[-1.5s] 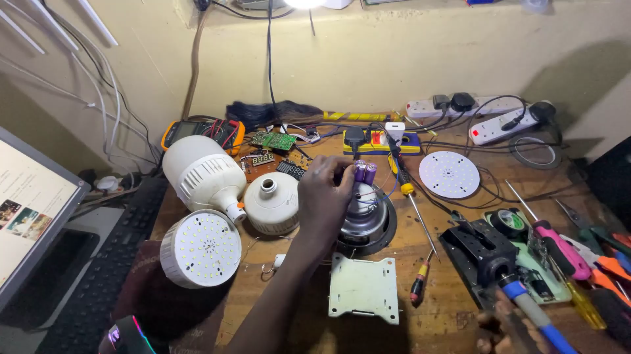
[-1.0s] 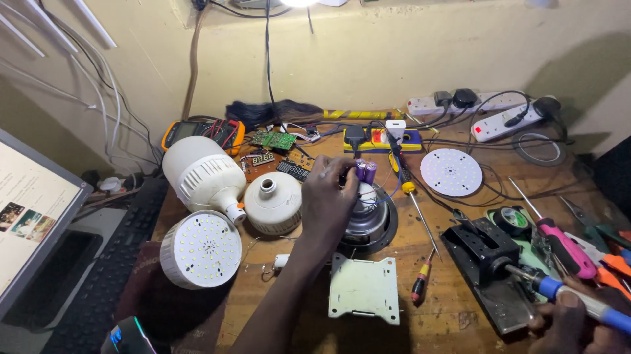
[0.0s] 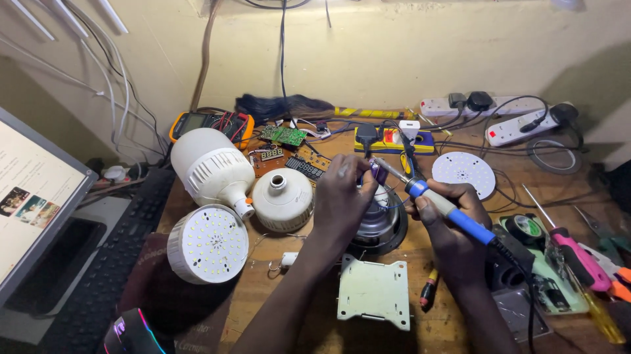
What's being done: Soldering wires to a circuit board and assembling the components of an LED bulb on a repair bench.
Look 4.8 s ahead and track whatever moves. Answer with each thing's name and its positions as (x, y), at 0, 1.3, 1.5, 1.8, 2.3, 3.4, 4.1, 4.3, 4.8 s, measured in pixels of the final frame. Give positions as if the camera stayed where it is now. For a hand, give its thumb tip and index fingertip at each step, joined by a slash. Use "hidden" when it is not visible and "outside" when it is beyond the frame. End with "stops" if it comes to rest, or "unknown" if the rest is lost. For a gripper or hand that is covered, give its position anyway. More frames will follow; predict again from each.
blue-handled soldering iron: (439, 204) (442, 201) (445, 197) (449, 196) (448, 197) (446, 197) (460, 192) (457, 191) (467, 194)
right hand: (422, 199)/(432, 188) (420, 197)/(427, 185) (430, 192)/(432, 180) (438, 190)/(438, 177) (434, 191)/(435, 181) (432, 191)/(434, 179) (451, 186)/(451, 176) (454, 189)/(454, 176) (460, 190)/(458, 179)

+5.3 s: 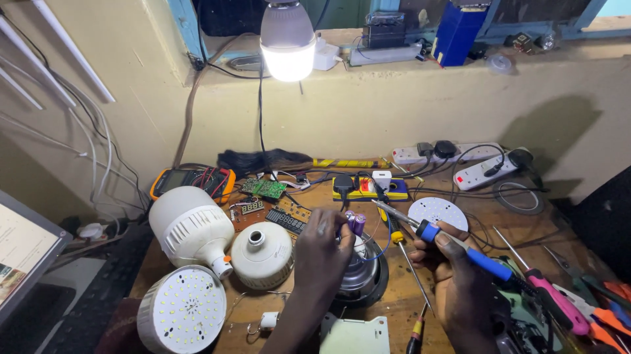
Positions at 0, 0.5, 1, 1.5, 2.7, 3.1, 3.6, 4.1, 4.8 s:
blue-handled soldering iron: (447, 242) (490, 242) (521, 253) outside (516, 315) (492, 341) stops
small white bulb cap with orange tab: (269, 321) (269, 321) hidden hidden hidden hidden hidden hidden (286, 302)
left hand: (343, 228)/(343, 224) (345, 223)/(347, 212) (340, 225)/(356, 219) (339, 236)/(353, 211) (357, 270)/(331, 209) (330, 271)/(323, 231) (303, 294)/(315, 276) (297, 334)/(303, 317) (292, 267)/(291, 254)
right hand: (442, 238)/(438, 227) (481, 237)/(483, 228) (510, 240)/(508, 233) outside (474, 290)/(466, 332) (443, 275)/(414, 303) (351, 260)/(350, 248) outside/(325, 315) (317, 302)/(320, 293)

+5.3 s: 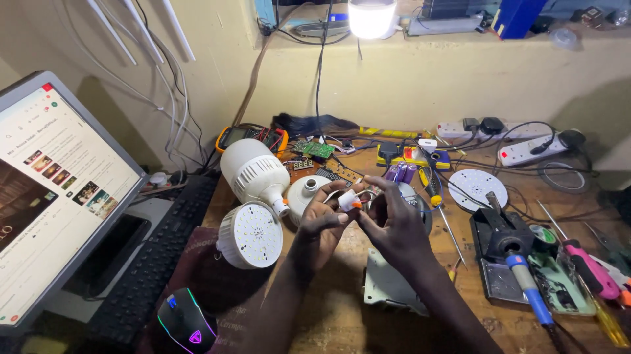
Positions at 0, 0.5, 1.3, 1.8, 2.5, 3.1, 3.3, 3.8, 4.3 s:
left hand: (347, 215)/(345, 184) (336, 199)/(348, 187) (335, 199)/(351, 188) (334, 197)/(353, 189) (335, 199)/(353, 186) (338, 202)/(346, 179) (341, 204)/(346, 180) (341, 200)/(354, 187) (333, 198)/(346, 182)
right hand: (360, 214)/(369, 180) (357, 211)/(361, 210) (358, 211)/(361, 213) (359, 205)/(359, 203) (354, 212)/(356, 209) (362, 207)/(360, 204) (362, 204)/(360, 202) (365, 204)/(362, 199) (363, 209)/(358, 203)

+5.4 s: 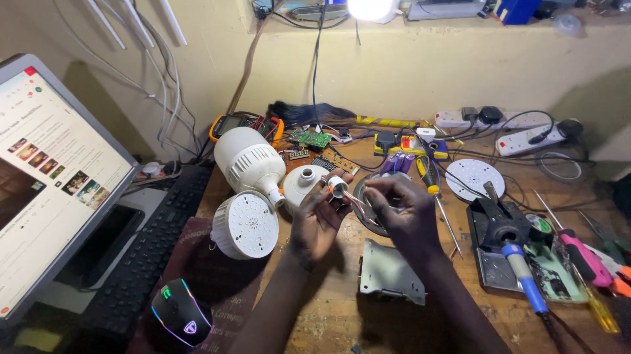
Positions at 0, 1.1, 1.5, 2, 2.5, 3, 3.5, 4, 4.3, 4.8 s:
small red, black and yellow screwdriver: (453, 257) hidden hidden hidden hidden hidden (383, 200) (371, 204) (374, 205) (376, 206)
left hand: (327, 190)/(339, 170) (330, 188)/(334, 168) (332, 190)/(338, 170) (333, 190)/(340, 172) (337, 191)/(345, 176) (337, 189)/(343, 175) (342, 195)/(348, 183) stops
right hand: (368, 189)/(365, 182) (438, 221)/(423, 203) (357, 198)/(358, 189) (359, 194)/(358, 188) (360, 194)/(363, 187) (357, 187)/(364, 180) (380, 207)/(371, 200) (374, 212)/(371, 203) (364, 201)/(373, 195) (359, 212)/(361, 193)

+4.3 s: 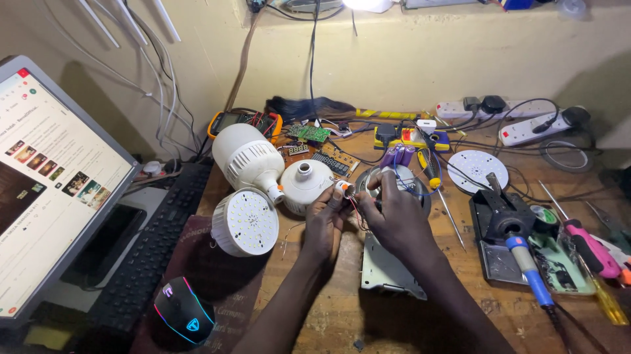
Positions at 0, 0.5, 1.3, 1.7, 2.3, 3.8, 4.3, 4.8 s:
small white bulb cap with orange tab: (344, 189) (346, 189) (343, 187) (343, 187) (342, 186) (341, 187) (359, 198) (364, 207)
small round green circuit board with wires: hidden hidden (346, 188) (345, 188) hidden (380, 185) stops
small red, black and yellow screwdriver: (373, 200) (375, 201) (376, 200) (376, 197) (419, 179) (415, 202) stops
left hand: (339, 189)/(348, 180) (342, 189)/(351, 179) (335, 189)/(346, 180) (333, 187)/(344, 184) (334, 187)/(342, 182) (330, 189)/(346, 185) (348, 194)/(355, 198) (363, 207)/(356, 203)
right hand: (364, 196)/(373, 189) (358, 207)/(360, 187) (357, 194)/(369, 192) (373, 201)/(373, 201) (407, 183)/(417, 177) (382, 202)/(383, 200) (379, 196)/(378, 194) (380, 196)/(378, 193)

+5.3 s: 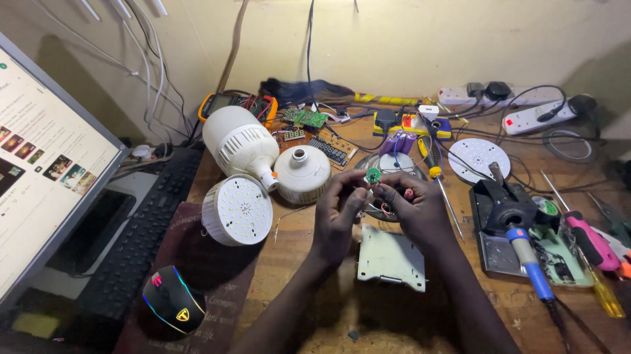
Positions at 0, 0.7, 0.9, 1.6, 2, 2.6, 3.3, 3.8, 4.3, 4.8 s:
small white bulb cap with orange tab: (354, 220) (346, 254) stops
small round green circuit board with wires: (373, 176) (370, 185) (369, 185) (370, 187) (363, 187) stops
small red, black and yellow screwdriver: (408, 195) (399, 199) (398, 201) (405, 203) (406, 203) (405, 207) (414, 206) (424, 191) stops
left hand: (361, 188)/(364, 172) (363, 191)/(363, 174) (362, 189)/(363, 174) (366, 193)/(370, 172) (360, 194)/(369, 178) (357, 192)/(371, 178) (358, 193)/(373, 182) stops
right hand: (372, 188)/(370, 184) (369, 194)/(363, 193) (370, 194)/(362, 192) (374, 191)/(375, 187) (372, 191)/(373, 182) (367, 197)/(371, 192) (387, 187)/(381, 188) (461, 162)/(436, 153) (407, 187)/(418, 167) (399, 188)/(412, 169)

